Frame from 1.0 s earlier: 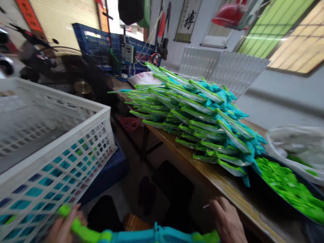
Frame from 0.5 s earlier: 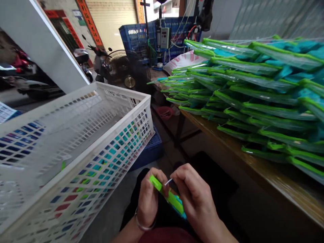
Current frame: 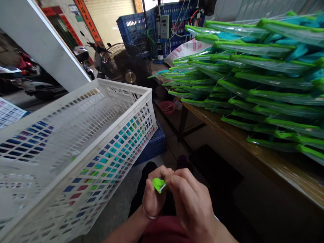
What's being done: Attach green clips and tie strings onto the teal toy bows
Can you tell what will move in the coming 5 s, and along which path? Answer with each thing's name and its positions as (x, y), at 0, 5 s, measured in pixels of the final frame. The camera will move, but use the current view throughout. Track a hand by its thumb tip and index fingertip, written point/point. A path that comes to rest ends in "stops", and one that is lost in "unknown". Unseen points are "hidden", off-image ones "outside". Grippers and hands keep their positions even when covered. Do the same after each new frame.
teal and green toy bow: (161, 188) (223, 218)
white string: (163, 187) (234, 200)
left hand: (147, 178)/(168, 188) (176, 168)/(173, 177)
right hand: (169, 187)/(165, 186) (184, 175)/(179, 179)

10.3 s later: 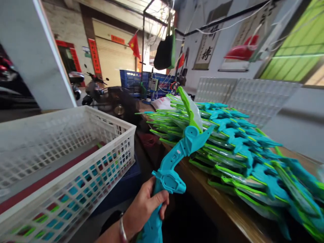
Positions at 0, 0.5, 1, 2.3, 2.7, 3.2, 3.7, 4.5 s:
teal and green toy bow: (163, 182) (145, 180) (147, 186) (142, 199) (141, 202) stops
left hand: (170, 189)/(168, 192) (150, 184)/(151, 188) (149, 191)/(152, 198) (146, 205)/(148, 203) (145, 209)/(148, 202) (143, 207)/(143, 207) (141, 207)/(144, 211) (143, 211)/(145, 209)

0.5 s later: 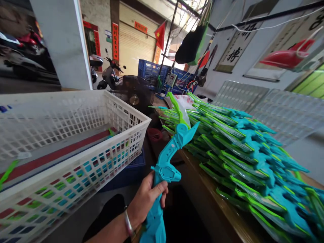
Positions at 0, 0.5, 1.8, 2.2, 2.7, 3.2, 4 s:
teal and green toy bow: (162, 174) (162, 180) (156, 191) (156, 194) stops
left hand: (169, 179)/(167, 184) (165, 185)/(166, 192) (161, 198)/(162, 197) (160, 202)/(161, 196) (158, 199)/(156, 199) (156, 199)/(157, 203) (157, 203)/(158, 201)

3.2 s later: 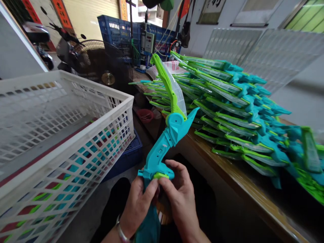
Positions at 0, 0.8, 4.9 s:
teal and green toy bow: (151, 174) (153, 174) (123, 211)
left hand: (156, 179)/(158, 181) (158, 182)/(159, 179) (126, 198)/(134, 203)
right hand: (161, 177)/(168, 167) (165, 178)/(167, 172) (141, 227)/(132, 220)

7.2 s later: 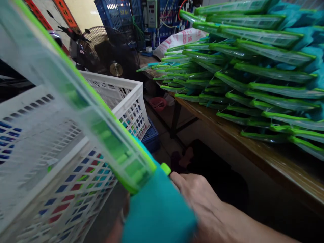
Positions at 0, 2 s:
teal and green toy bow: (157, 216) (171, 166)
left hand: (151, 186)/(156, 176) (184, 181)/(191, 171)
right hand: (159, 204)/(168, 196) (188, 200)/(189, 208)

